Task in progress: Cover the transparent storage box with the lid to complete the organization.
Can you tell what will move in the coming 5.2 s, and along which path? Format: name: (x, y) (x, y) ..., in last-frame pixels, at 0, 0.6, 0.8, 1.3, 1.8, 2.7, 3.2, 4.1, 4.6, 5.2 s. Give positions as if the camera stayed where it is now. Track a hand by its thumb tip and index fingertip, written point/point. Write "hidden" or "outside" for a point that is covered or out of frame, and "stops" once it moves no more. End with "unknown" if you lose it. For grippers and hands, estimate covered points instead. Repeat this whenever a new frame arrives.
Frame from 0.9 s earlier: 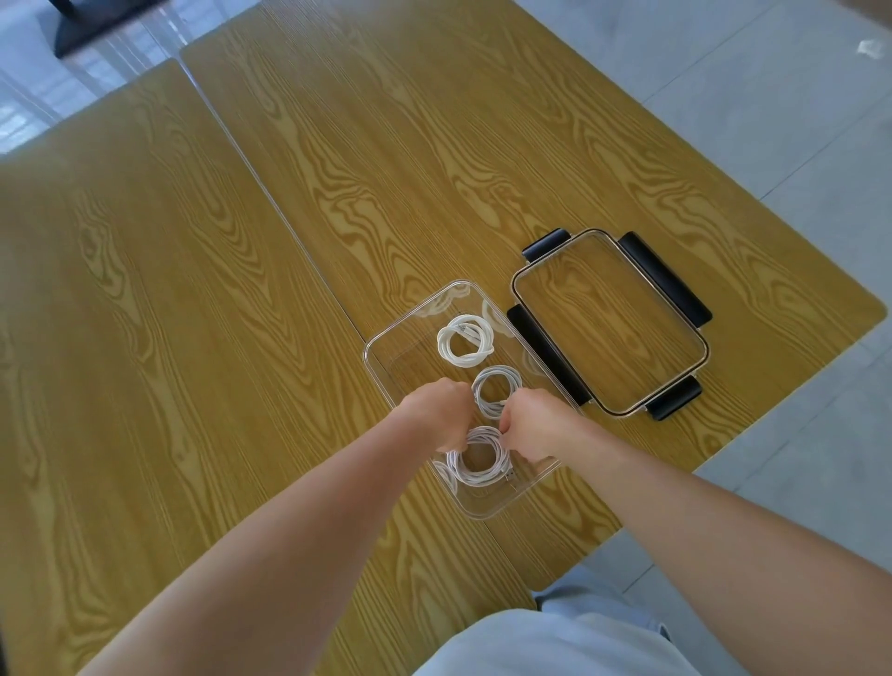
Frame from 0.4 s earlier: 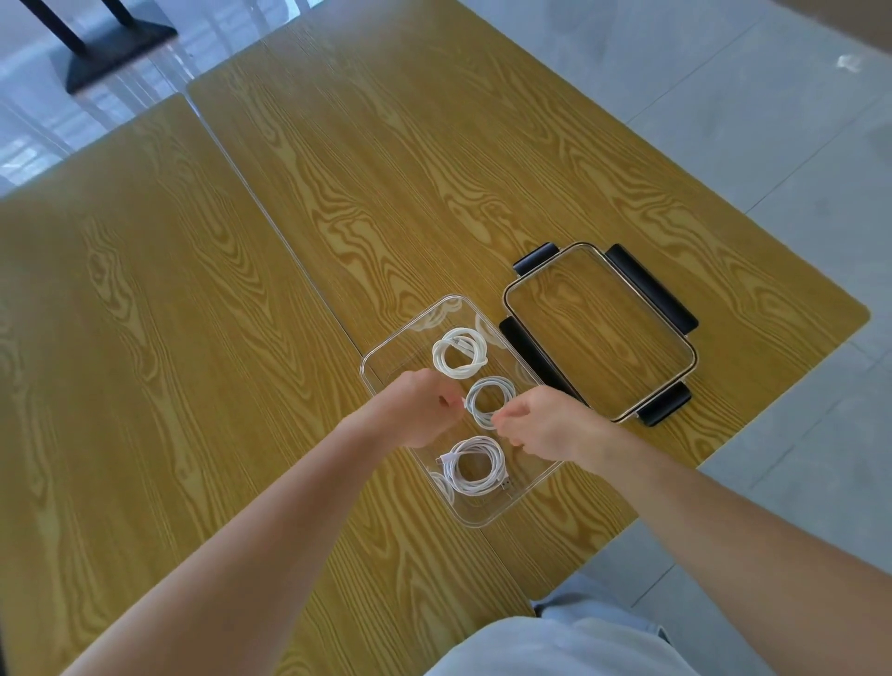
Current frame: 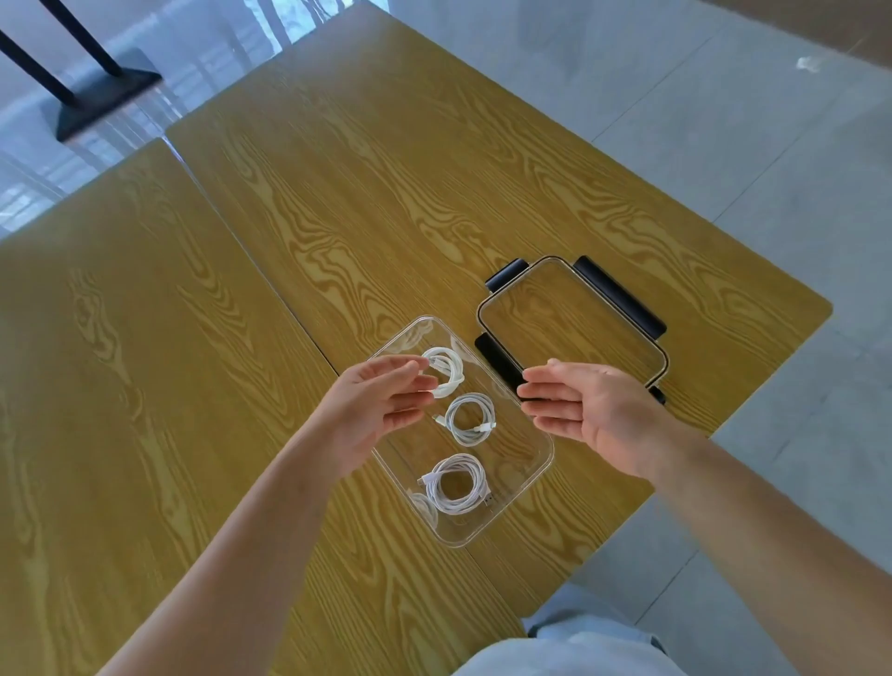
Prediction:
clear lid with black latches: (571, 334) (571, 334) (571, 334) (565, 346) (564, 353) (546, 330) (468, 395) (442, 432) stops
left hand: (415, 370)/(430, 368) (483, 266)/(485, 271) (496, 267)/(497, 273) (502, 271)/(495, 264) (507, 277)/(504, 279) (461, 237)/(463, 240) (380, 299)/(383, 304) (359, 343)/(362, 345) (360, 341)/(362, 342) (365, 338)/(368, 342)
right hand: (549, 366)/(526, 380) (689, 364)/(660, 369) (695, 385)/(672, 387) (672, 402)/(665, 399) (649, 402)/(653, 406) (659, 379)/(661, 380) (568, 451)/(573, 445) (537, 496)/(540, 488) (539, 494)/(541, 485) (532, 478)/(539, 486)

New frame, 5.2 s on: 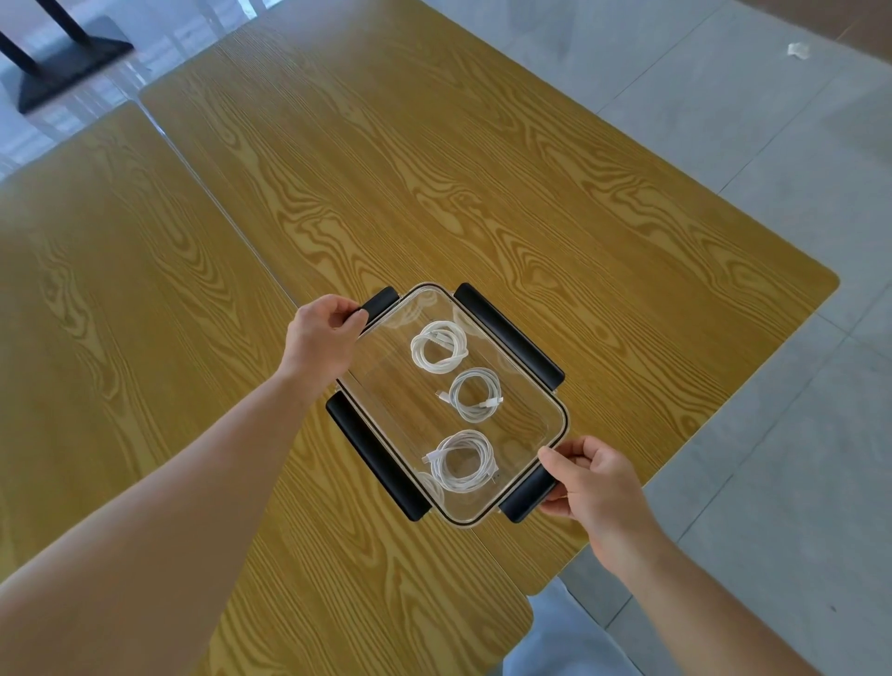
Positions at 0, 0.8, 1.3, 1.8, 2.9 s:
left hand: (362, 308)/(365, 312) (371, 316)/(379, 327) (372, 315)/(380, 318) (353, 379)/(327, 356) (387, 433)/(362, 422)
right hand: (541, 451)/(547, 458) (533, 449)/(545, 482) (524, 455)/(537, 480) (560, 385)/(566, 365) (510, 356)/(503, 333)

